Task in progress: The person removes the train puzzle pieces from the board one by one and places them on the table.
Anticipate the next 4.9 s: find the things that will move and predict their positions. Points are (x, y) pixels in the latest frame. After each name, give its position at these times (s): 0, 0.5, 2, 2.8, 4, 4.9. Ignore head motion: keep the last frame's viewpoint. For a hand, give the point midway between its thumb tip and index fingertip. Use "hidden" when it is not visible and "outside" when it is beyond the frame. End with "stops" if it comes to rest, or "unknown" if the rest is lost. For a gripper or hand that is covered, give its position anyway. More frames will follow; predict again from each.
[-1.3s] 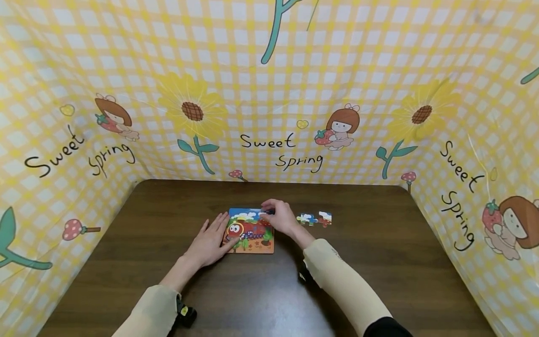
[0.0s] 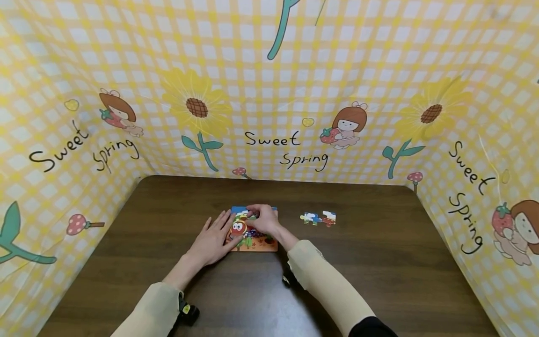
blue sky corner puzzle piece: (240, 213) (240, 212) (240, 211) (251, 209) (293, 213) (293, 215)
right hand: (236, 213) (237, 213) (235, 211) (247, 206) (286, 210) (287, 214)

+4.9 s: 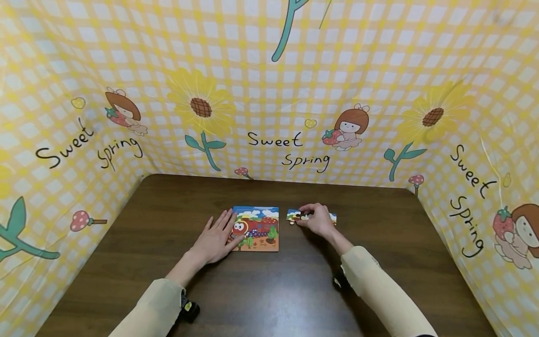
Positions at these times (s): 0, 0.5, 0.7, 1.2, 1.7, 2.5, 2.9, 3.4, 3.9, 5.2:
right hand: (288, 215) (287, 215) (283, 215) (264, 229) (262, 227) (258, 227) (258, 229) (259, 229) (260, 225) (264, 224)

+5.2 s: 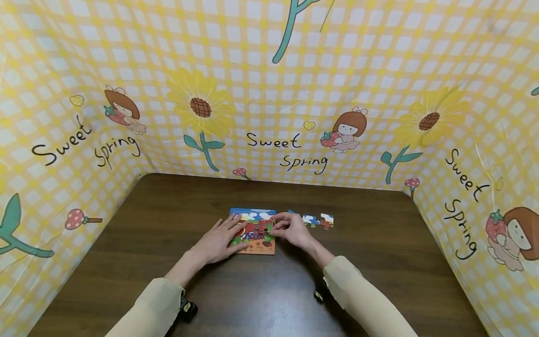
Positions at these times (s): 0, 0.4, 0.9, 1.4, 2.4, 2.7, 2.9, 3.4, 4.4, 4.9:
red and green train rear puzzle piece: (269, 227) (277, 227) (295, 229) (320, 232) (326, 237) stops
right hand: (262, 225) (272, 225) (294, 229) (316, 231) (321, 237) (321, 238) (321, 239) (320, 239) (284, 218) (258, 219)

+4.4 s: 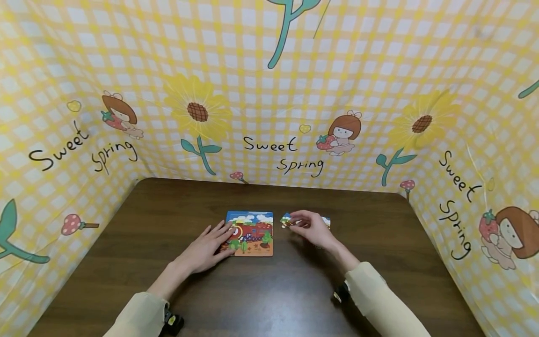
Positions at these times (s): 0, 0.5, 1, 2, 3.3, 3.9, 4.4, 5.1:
red train body puzzle piece with purple wheels: (250, 234) (250, 234) (250, 234) (249, 233) (248, 231) (247, 231) (252, 228) (272, 229)
right hand: (281, 221) (256, 222) (247, 230) (243, 230) (242, 228) (242, 226) (249, 223) (270, 225)

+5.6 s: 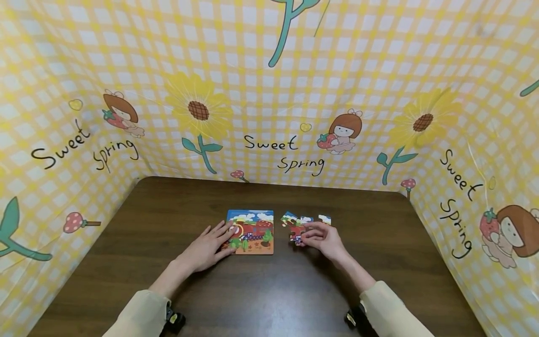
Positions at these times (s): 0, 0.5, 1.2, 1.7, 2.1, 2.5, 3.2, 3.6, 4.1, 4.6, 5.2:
red train body puzzle piece with purple wheels: (296, 235) (304, 238) (305, 240) stops
right hand: (294, 231) (300, 235) (301, 237) (301, 239) (300, 238) (281, 228) (242, 228) (236, 231) stops

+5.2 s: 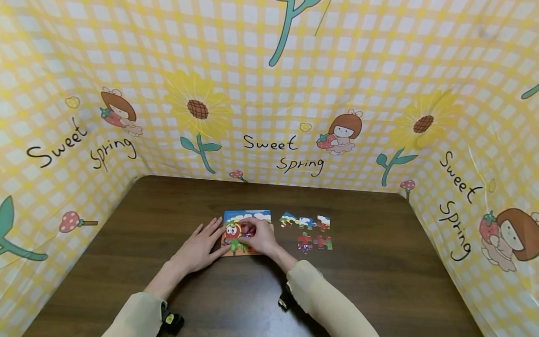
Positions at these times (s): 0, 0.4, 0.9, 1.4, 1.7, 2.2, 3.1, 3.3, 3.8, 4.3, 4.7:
train face puzzle piece: (232, 231) (232, 231) (232, 232) (233, 232) (233, 232) (234, 231) (234, 233) (234, 233) (236, 231) (249, 227) (267, 230)
right hand: (230, 230) (230, 230) (230, 230) (232, 230) (232, 229) (233, 228) (232, 231) (231, 231) (232, 229) (247, 224) (263, 229)

